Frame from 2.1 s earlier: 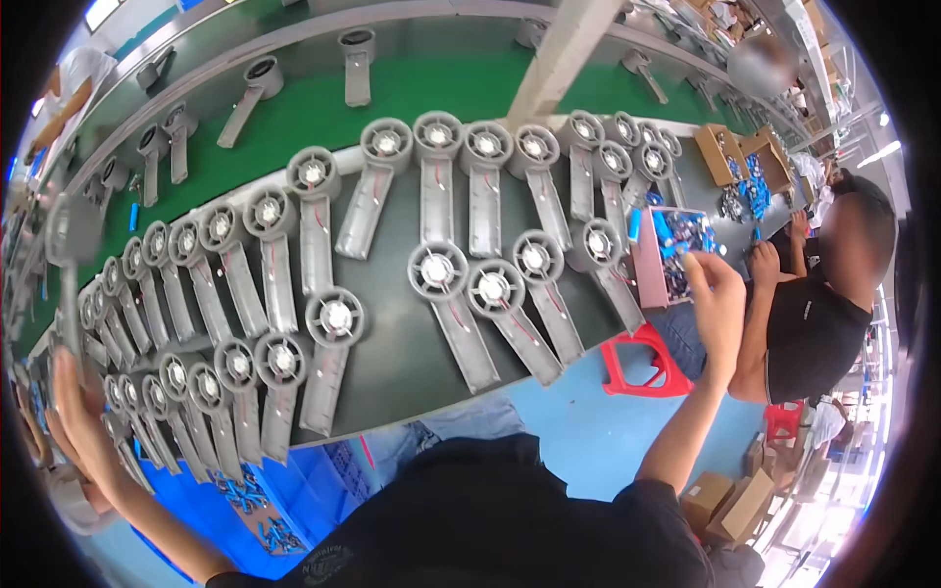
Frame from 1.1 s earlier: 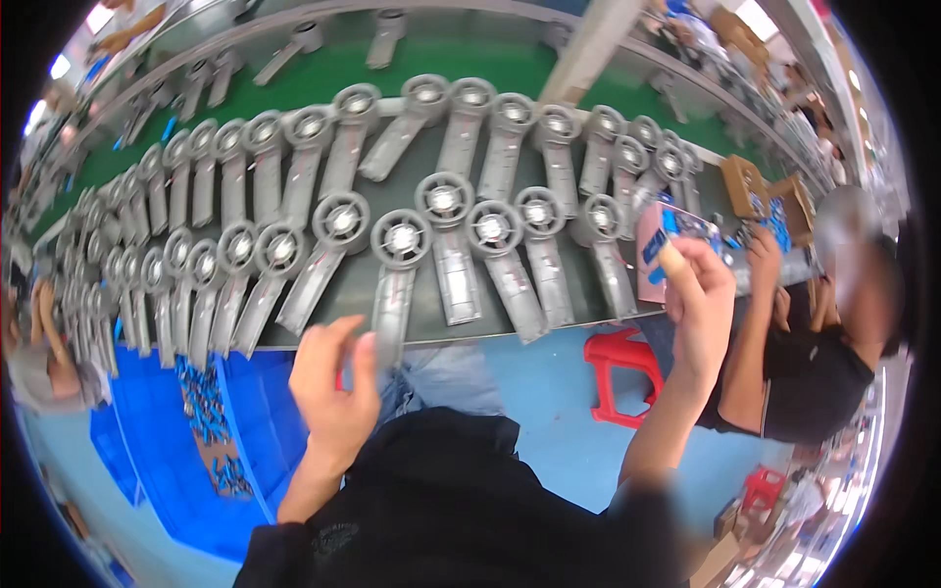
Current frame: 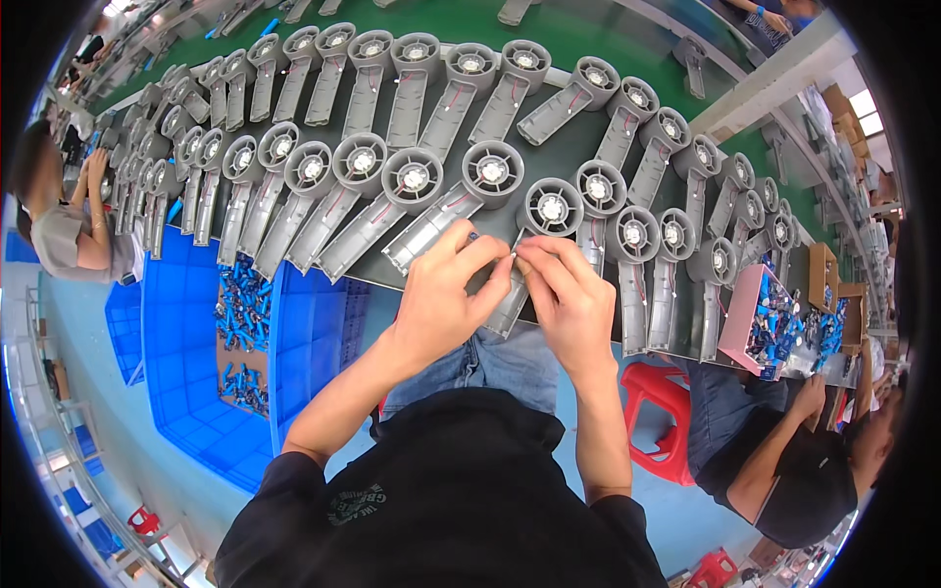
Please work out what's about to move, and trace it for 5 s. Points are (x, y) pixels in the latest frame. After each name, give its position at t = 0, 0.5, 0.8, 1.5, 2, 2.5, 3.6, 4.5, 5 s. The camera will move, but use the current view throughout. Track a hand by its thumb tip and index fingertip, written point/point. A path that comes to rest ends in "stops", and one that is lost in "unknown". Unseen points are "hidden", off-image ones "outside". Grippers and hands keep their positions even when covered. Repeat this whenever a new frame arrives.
gray fan housing with white motor: (534, 243) (535, 242) (536, 239) (529, 241) (532, 242) (560, 239) outside outside outside
blue battery with circuit board: hidden (493, 291) (492, 289) (482, 293) (481, 295) (505, 212) outside outside outside
gray fan housing with black hub: hidden hidden hidden hidden hidden hidden (213, 20) outside outside
left hand: (499, 260)/(503, 251) (500, 268)/(508, 234) (501, 268)/(510, 233) (496, 264)/(509, 234) (495, 264)/(514, 237) (521, 231)/(540, 210) (201, 48)/(199, 49) (232, 6)/(210, 20) (277, 11)/(253, 10)
right hand: (529, 265)/(527, 249) (528, 257)/(530, 246) (528, 254)/(531, 245) (523, 258)/(531, 246) (529, 259)/(536, 246) (564, 304)/(563, 319) outside/(500, 11) outside/(400, 2) outside

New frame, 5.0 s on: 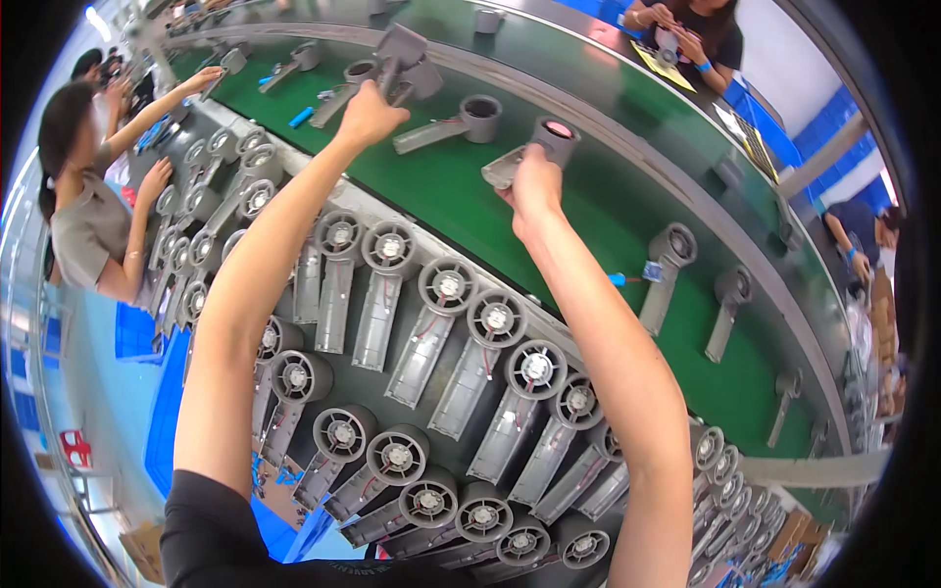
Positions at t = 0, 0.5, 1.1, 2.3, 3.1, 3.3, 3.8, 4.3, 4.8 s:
gray fan housing with black hub: (397, 59) (411, 70) (717, 154) (606, 571) (568, 576) (566, 568) (578, 570) outside outside
gray fan housing with white motor: (537, 151) (718, 307) (788, 396) (816, 443) (735, 540) (738, 526) stops
left hand: (404, 117)/(374, 94) (409, 137)/(391, 99) (684, 261)/(680, 204) outside/(575, 576) outside/(533, 579) (539, 583)/(523, 565) (550, 587)/(550, 552) outside/(535, 578) outside
right hand: (528, 145)/(509, 153) (712, 311)/(687, 304) (782, 396)/(769, 401) (809, 438)/(808, 437) (767, 506)/(749, 500) (771, 502)/(756, 498) outside outside (755, 583)/(758, 578)

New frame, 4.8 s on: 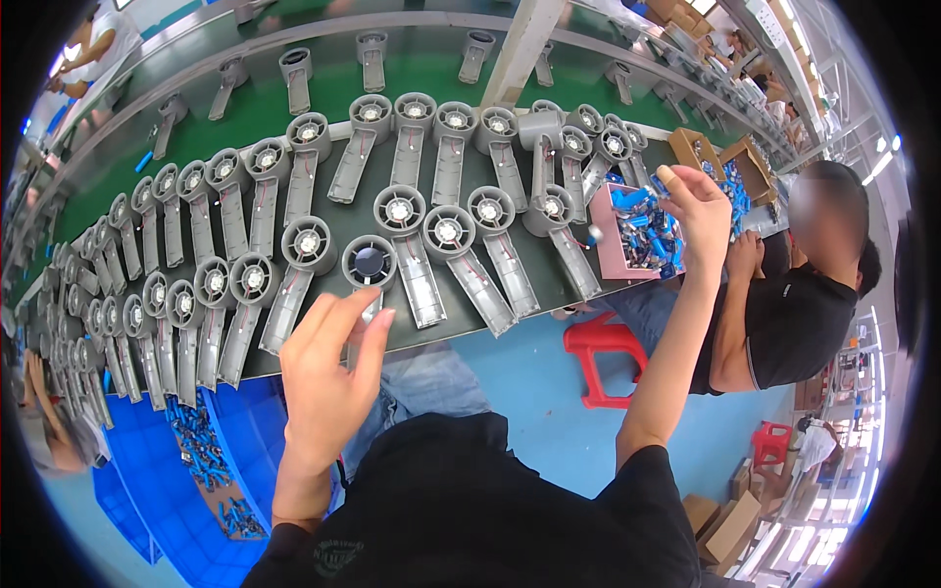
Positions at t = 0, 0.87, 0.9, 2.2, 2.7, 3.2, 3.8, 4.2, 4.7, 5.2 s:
gray fan housing with black hub: (368, 282) (368, 282) (368, 282) (368, 282) (368, 282) (358, 296) (353, 297) (345, 299) stops
blue battery with circuit board: (635, 198) (544, 206) (536, 204) (491, 186) hidden hidden (336, 354) (336, 351) (344, 356) (350, 356)
blue battery with circuit board: hidden (559, 224) (551, 223) (590, 243) (517, 250) stops
left hand: (384, 321)/(375, 299) (540, 179)/(538, 156) (536, 177)/(534, 155) (484, 166)/(483, 155) (324, 327)/(330, 310) (348, 328)/(347, 312) (350, 328)/(343, 297) (348, 324)/(348, 293) (351, 328)/(350, 293) (350, 332)/(354, 297)
right hand: (664, 172)/(665, 171) (537, 241)/(557, 193) (540, 239)/(559, 194) (647, 237)/(641, 224) (453, 297)/(450, 285) (373, 317)/(364, 306) (363, 312)/(364, 302) (368, 311)/(366, 303) stops

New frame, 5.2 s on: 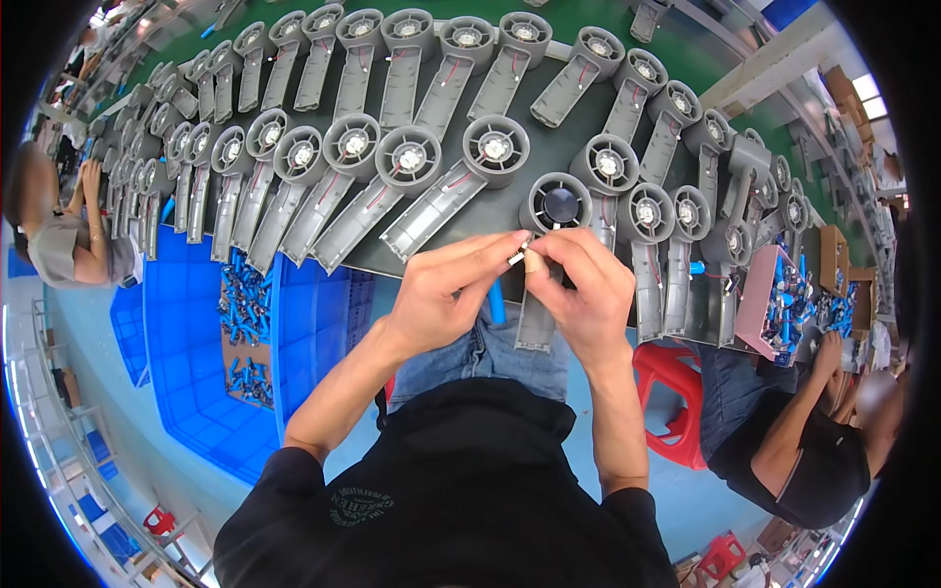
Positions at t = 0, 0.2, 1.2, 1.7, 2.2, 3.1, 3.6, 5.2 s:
gray fan housing with black hub: (551, 235) (543, 235) outside outside outside stops
blue battery with circuit board: (497, 298) (495, 299) (252, 57) outside (245, 6) stops
left hand: (492, 264)/(520, 231) (491, 265)/(518, 233) outside outside (250, 15)/(234, 15) outside/(257, 19) (279, 20)/(254, 17) unknown
right hand: (530, 252)/(539, 242) (529, 254)/(538, 244) (504, 42)/(533, 90) outside outside outside outside unknown

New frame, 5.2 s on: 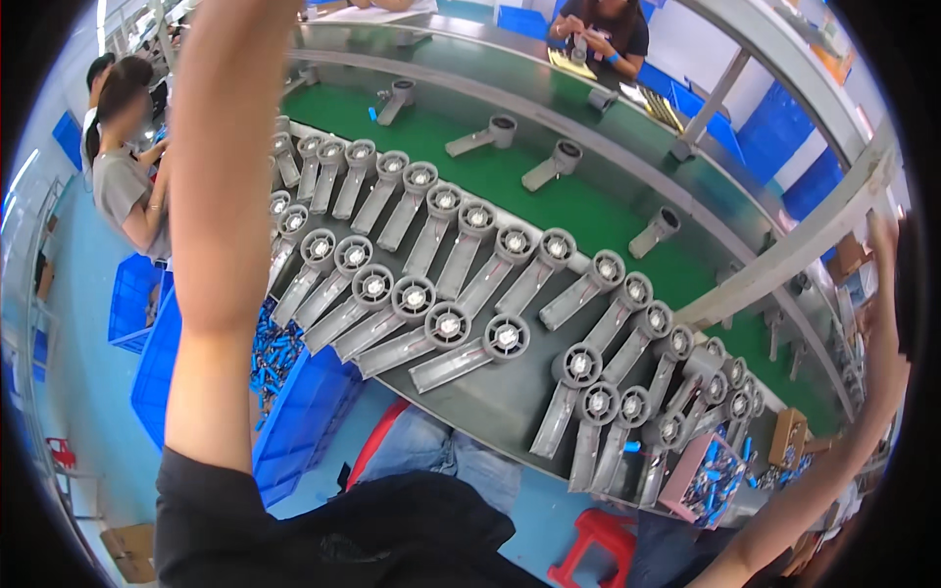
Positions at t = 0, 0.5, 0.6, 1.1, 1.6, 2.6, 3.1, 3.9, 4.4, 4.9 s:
gray fan housing with white motor: hidden (497, 381) (505, 387) (518, 398) stops
blue battery with circuit board: (632, 447) (632, 447) (632, 447) (659, 457) (465, 394) (491, 399) (501, 403) (494, 396) (503, 375) (504, 376)
right hand: (869, 282)/(871, 261) (703, 500)/(702, 500) (680, 489)/(684, 488) (662, 467)/(675, 457) (529, 426)/(535, 408) (510, 407)/(516, 398) stops

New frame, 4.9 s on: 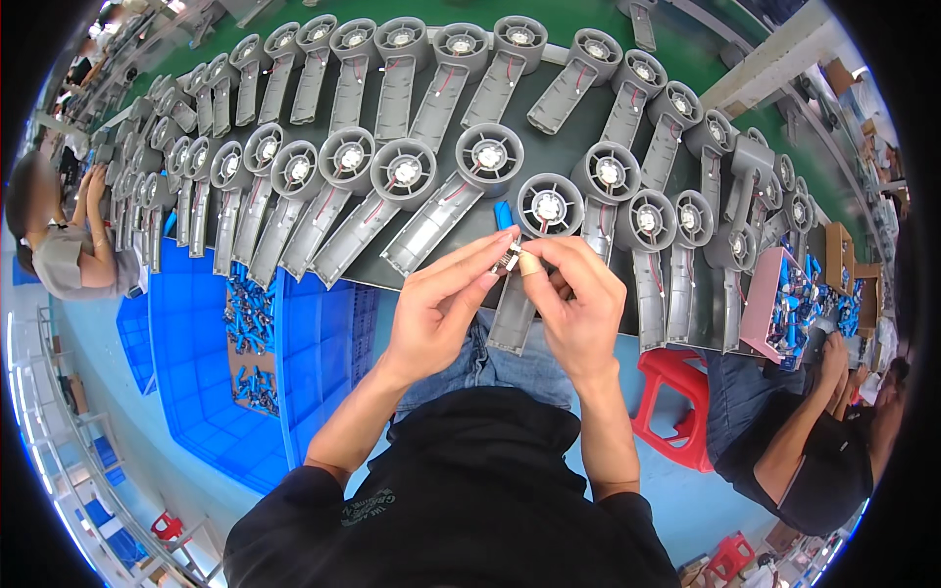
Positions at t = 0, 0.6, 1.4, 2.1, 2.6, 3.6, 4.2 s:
gray fan housing with white motor: (535, 243) (543, 241) (535, 241) (533, 242) outside outside outside
gray fan housing: hidden hidden hidden hidden hidden (222, 22) outside
blue battery with circuit board: (504, 219) (503, 212) (504, 215) (502, 210) (505, 63) outside outside
left hand: (491, 276)/(509, 234) (492, 274)/(516, 236) (493, 269)/(516, 232) (490, 259)/(513, 228) outside (210, 49)/(198, 51) (246, 14)/(228, 14)
right hand: (526, 259)/(531, 247) (529, 259)/(536, 248) (525, 256)/(535, 247) (522, 319)/(533, 323) (586, 41)/(607, 89) outside (551, 3)/(579, 14)

